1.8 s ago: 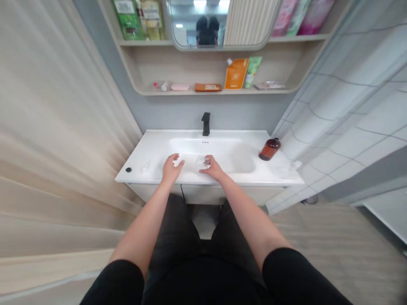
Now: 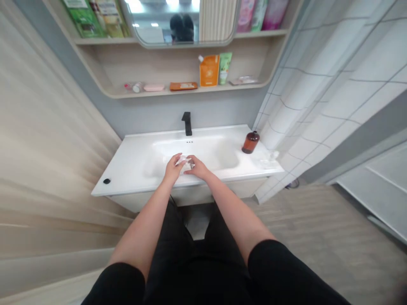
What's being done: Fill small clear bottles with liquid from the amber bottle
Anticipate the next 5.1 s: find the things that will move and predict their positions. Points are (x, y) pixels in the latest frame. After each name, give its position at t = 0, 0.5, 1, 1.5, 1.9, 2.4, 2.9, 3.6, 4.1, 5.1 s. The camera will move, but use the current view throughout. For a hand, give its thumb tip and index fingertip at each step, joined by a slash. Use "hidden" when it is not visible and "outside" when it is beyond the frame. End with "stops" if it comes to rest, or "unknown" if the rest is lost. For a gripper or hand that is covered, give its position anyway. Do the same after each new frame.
small clear bottle: (187, 166) (186, 167) (185, 168) (185, 167) (185, 167) (185, 167) (185, 168) (234, 162) (256, 163) (252, 163)
white pump top: (182, 159) (182, 159) (183, 160) (184, 159) (182, 159) (183, 159) (182, 160) (237, 156) (260, 157) hidden
left hand: (187, 160)/(183, 156) (186, 160)/(184, 157) (182, 159)/(184, 155) (184, 160)/(183, 155) (182, 160)/(181, 157) (187, 161)/(180, 156) (186, 161)/(184, 160) (190, 163)/(190, 161) stops
right hand: (184, 174)/(186, 160) (183, 174)/(186, 160) (183, 174)/(186, 160) (183, 174)/(186, 160) (183, 173)/(186, 160) (184, 173)/(186, 160) (182, 174)/(184, 160) (225, 162)/(237, 155) (248, 163)/(264, 159) (248, 142)/(258, 135)

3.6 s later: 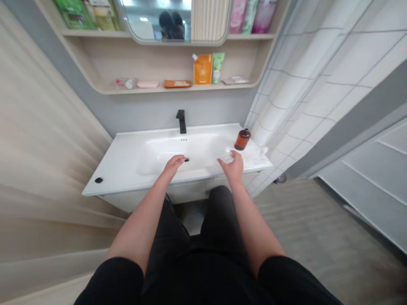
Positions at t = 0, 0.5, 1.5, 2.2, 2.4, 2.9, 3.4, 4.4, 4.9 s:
amber bottle: (242, 140) (242, 140) (242, 140) (230, 138) (211, 146) (185, 166) stops
black screw cap: (99, 180) (99, 180) (99, 180) (99, 180) (99, 180) (99, 180) (123, 173) (178, 157) (178, 156)
small clear bottle: (228, 157) (247, 158) (244, 157) stops
white pump top: (230, 152) (251, 152) hidden hidden hidden (249, 152) stops
left hand: (184, 160)/(184, 158) (185, 161)/(185, 160) (184, 161)/(184, 160) (183, 161)/(184, 160) (183, 164)/(184, 158) (141, 165)/(139, 158) (110, 176)/(104, 177) (183, 155)/(183, 154) (182, 154)/(183, 153)
right hand: (219, 159)/(229, 151) (240, 159)/(254, 155) (240, 139)/(249, 133) (227, 140)/(232, 133) (209, 147)/(211, 140) (183, 171)/(180, 162) (181, 169)/(180, 156) (177, 170)/(181, 152) (179, 171)/(182, 152)

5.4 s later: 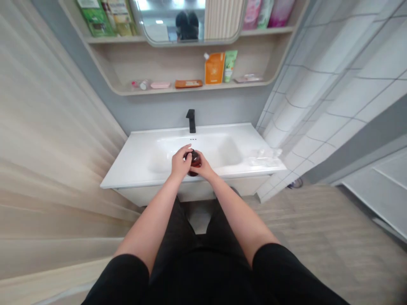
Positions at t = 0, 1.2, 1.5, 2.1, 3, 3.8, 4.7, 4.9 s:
amber bottle: (194, 162) (194, 163) (194, 164) (194, 164) (150, 160) (122, 161) stops
black screw cap: (188, 155) (190, 153) (191, 153) (189, 154) (143, 154) (112, 154) stops
left hand: (190, 153)/(193, 151) (192, 154)/(190, 143) (192, 154)/(192, 144) (193, 154)/(190, 147) (159, 160)/(144, 151) (161, 165)/(158, 158) (176, 169)/(175, 168) (176, 169)/(175, 169)
right hand: (187, 169)/(192, 151) (187, 170)/(191, 151) (188, 169)/(191, 151) (187, 170)/(191, 151) (182, 184)/(179, 167) (204, 165)/(204, 162) (259, 153)/(264, 151) (258, 152)/(264, 151)

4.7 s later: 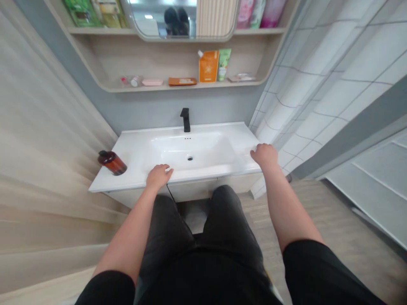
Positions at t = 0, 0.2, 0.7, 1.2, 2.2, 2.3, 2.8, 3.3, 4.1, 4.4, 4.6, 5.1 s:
small clear bottle: hidden hidden (194, 162) (189, 165) (186, 166) stops
white pump top: hidden hidden (198, 154) (189, 158) (183, 159) (183, 159) (183, 158) (182, 158) (182, 158) (166, 146) (142, 158) (137, 164)
left hand: (171, 169)/(170, 168) (171, 169)/(170, 169) (190, 168)/(188, 155) (188, 168)/(187, 155) (186, 162)/(186, 160) (187, 162)/(186, 160) (189, 165)/(183, 158) (188, 165)/(183, 158) (184, 161)/(184, 154) (171, 148)/(170, 147) (139, 152)/(138, 152) (137, 170)/(133, 170)
right hand: (253, 151)/(258, 150) (252, 150)/(257, 149) (198, 158)/(197, 155) (187, 172)/(189, 159) (182, 173)/(183, 161) stops

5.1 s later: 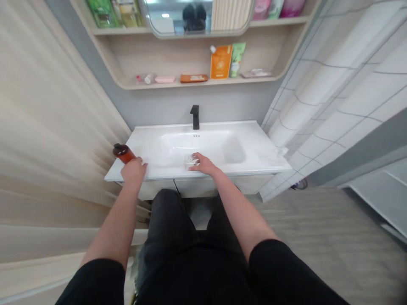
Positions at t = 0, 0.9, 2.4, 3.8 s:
black screw cap: (116, 148) (116, 148) (116, 147) (118, 174)
white pump top: (147, 158) (140, 166) stops
left hand: (147, 164)/(143, 164) (131, 153)/(119, 147) (124, 144)/(115, 143) (125, 173)/(123, 172)

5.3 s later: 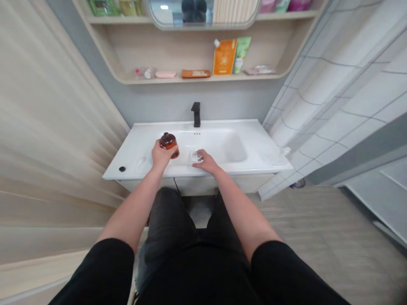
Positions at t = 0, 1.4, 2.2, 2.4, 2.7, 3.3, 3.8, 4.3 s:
amber bottle: (170, 145) (183, 151) stops
left hand: (176, 147)/(167, 143) (187, 156)/(182, 148) (184, 156)/(184, 147) (184, 155)/(184, 146) (184, 155)/(185, 145) stops

